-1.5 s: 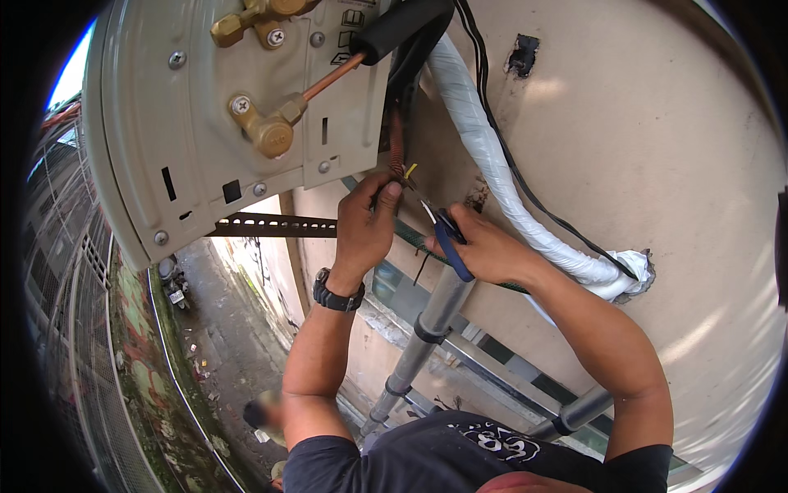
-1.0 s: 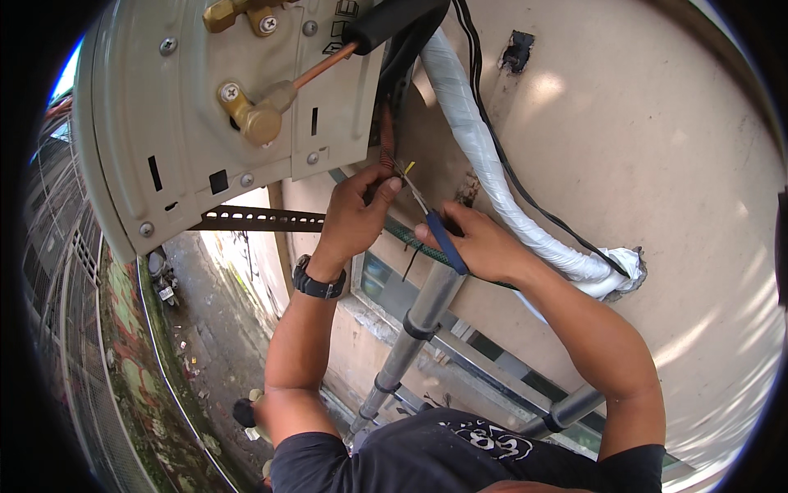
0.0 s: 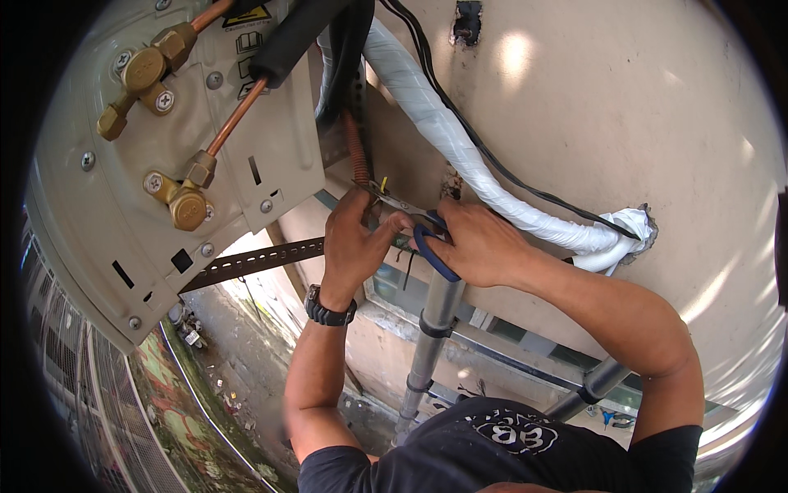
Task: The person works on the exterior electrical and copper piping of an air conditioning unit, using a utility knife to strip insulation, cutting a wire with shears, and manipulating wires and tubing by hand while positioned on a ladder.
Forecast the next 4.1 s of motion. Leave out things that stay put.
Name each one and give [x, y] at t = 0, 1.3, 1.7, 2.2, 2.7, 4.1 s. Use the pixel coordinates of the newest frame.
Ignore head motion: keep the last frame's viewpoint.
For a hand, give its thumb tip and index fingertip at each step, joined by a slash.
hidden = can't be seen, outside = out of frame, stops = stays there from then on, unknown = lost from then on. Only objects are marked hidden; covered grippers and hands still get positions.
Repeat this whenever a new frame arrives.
blue-handled scissors: [421, 224] [420, 223] [419, 226] [418, 223] [437, 219] [429, 236]
left hand: [411, 218]/[382, 206] [365, 196]/[370, 200] [399, 214]/[379, 207] [387, 204]/[381, 197] [387, 202]/[370, 198] [383, 210]/[379, 204]
right hand: [424, 239]/[451, 229] [410, 242]/[442, 220] [419, 244]/[448, 233] [407, 238]/[446, 234] [410, 234]/[450, 239] [425, 249]/[452, 243]

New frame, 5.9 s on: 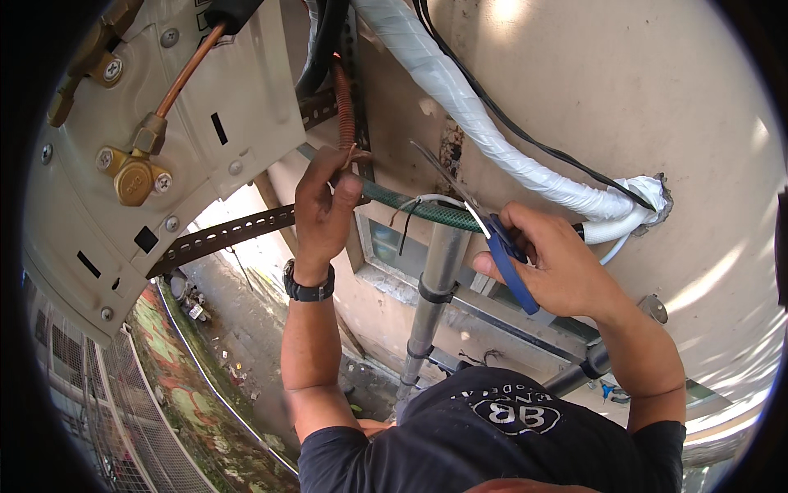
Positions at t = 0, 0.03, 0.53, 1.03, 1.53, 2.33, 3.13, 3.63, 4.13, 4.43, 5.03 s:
blue-handled scissors: [490, 230] [491, 233] [486, 248] [499, 263] [700, 374] hidden hidden hidden hidden hidden hidden
orange corrugated conduit with wires: [347, 136] [349, 136] [350, 143] [350, 142] [339, 145] [339, 128] [364, 142] [359, 135] [355, 135] [354, 134] [341, 156]
thin white electrical cable: [458, 205] [458, 205] [458, 205] [458, 205] [458, 205] [514, 250] [510, 217] [504, 220] [500, 221] [496, 228] [509, 255]
left hand: [374, 187]/[361, 155] [387, 202]/[367, 155] [395, 217]/[366, 156] [402, 218]/[363, 153] [356, 194]/[356, 184] [330, 166]/[322, 153] [362, 178]/[361, 168] [369, 167]/[364, 159] [364, 165]/[362, 160] [367, 165]/[362, 156] [353, 227]/[322, 148]
right hand: [472, 267]/[503, 245] [472, 269]/[503, 247] [466, 279]/[495, 254] [482, 303]/[510, 276] [684, 398]/[699, 360] [543, 382]/[549, 374] [667, 388]/[667, 383] [405, 145]/[364, 125] [387, 154]/[386, 151] [448, 141]/[441, 130] [386, 157]/[348, 108]

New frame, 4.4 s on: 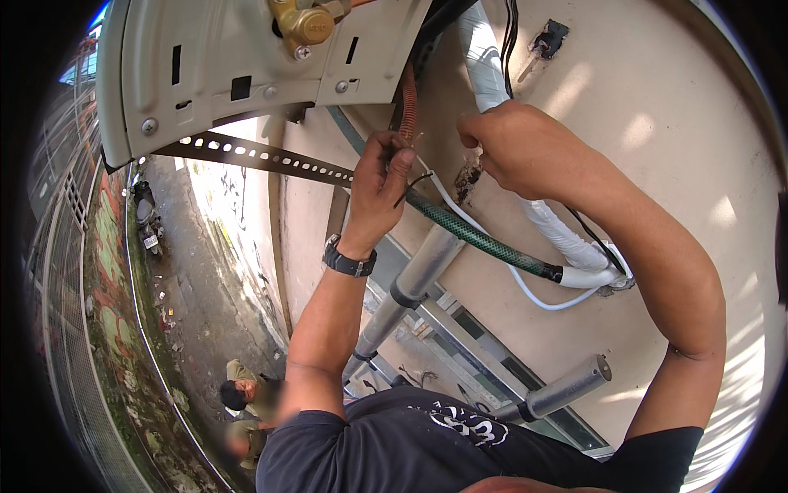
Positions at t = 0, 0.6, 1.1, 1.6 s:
orange corrugated conduit with wires: [408, 123] [394, 134] [401, 125] [408, 129]
thin white electrical cable: [495, 245] [501, 268] [508, 267] [514, 267]
left hand: [409, 152]/[404, 144] [386, 193]/[373, 123] [381, 162]/[385, 135] [401, 160]/[409, 153]
right hand: [482, 161]/[480, 150] [434, 150]/[418, 99] [469, 187]/[465, 172] [460, 198]/[456, 182]

